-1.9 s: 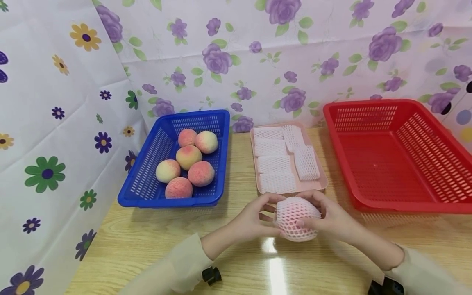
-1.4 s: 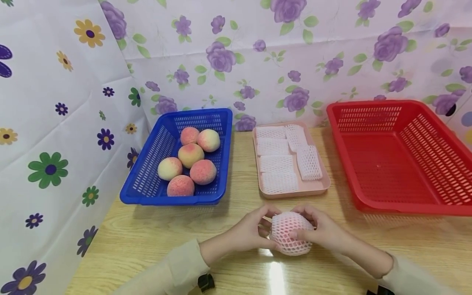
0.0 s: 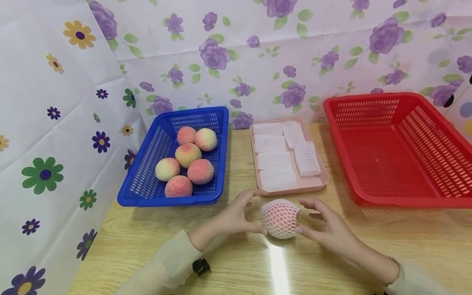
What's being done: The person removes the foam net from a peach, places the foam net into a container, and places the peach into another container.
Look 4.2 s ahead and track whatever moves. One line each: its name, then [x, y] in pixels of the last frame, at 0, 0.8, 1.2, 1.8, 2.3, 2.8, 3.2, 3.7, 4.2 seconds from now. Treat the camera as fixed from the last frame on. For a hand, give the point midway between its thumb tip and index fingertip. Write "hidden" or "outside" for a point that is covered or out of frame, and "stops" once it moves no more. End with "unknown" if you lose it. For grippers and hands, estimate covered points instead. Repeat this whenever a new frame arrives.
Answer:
pink and yellow peach: [280, 219] [279, 218] [280, 217] [281, 211] [280, 209] [279, 202] stops
white foam net: [280, 219] [279, 218] [280, 217] [282, 211] [281, 209] [279, 202] [281, 200] stops
left hand: [264, 210] [268, 212] [270, 212] [271, 207] [271, 205] [267, 200] [263, 195] stops
right hand: [293, 212] [280, 218] [279, 216] [281, 207] [279, 205] [277, 200] [279, 196] stops

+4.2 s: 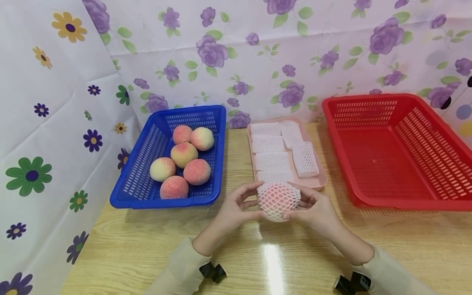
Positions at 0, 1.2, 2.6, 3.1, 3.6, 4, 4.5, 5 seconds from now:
pink and yellow peach: [278, 202] [274, 197] [276, 201] [271, 204] [264, 209] [259, 211] [255, 205] [242, 199]
white foam net: [279, 201] [281, 196] [285, 201] [284, 205] [279, 211] [276, 213] [277, 206] [285, 197]
left hand: [262, 197] [260, 192] [264, 196] [261, 200] [257, 203] [253, 207] [248, 200] [236, 198]
right hand: [280, 198] [285, 196] [288, 195] [289, 201] [284, 206] [285, 209] [285, 210] [296, 195]

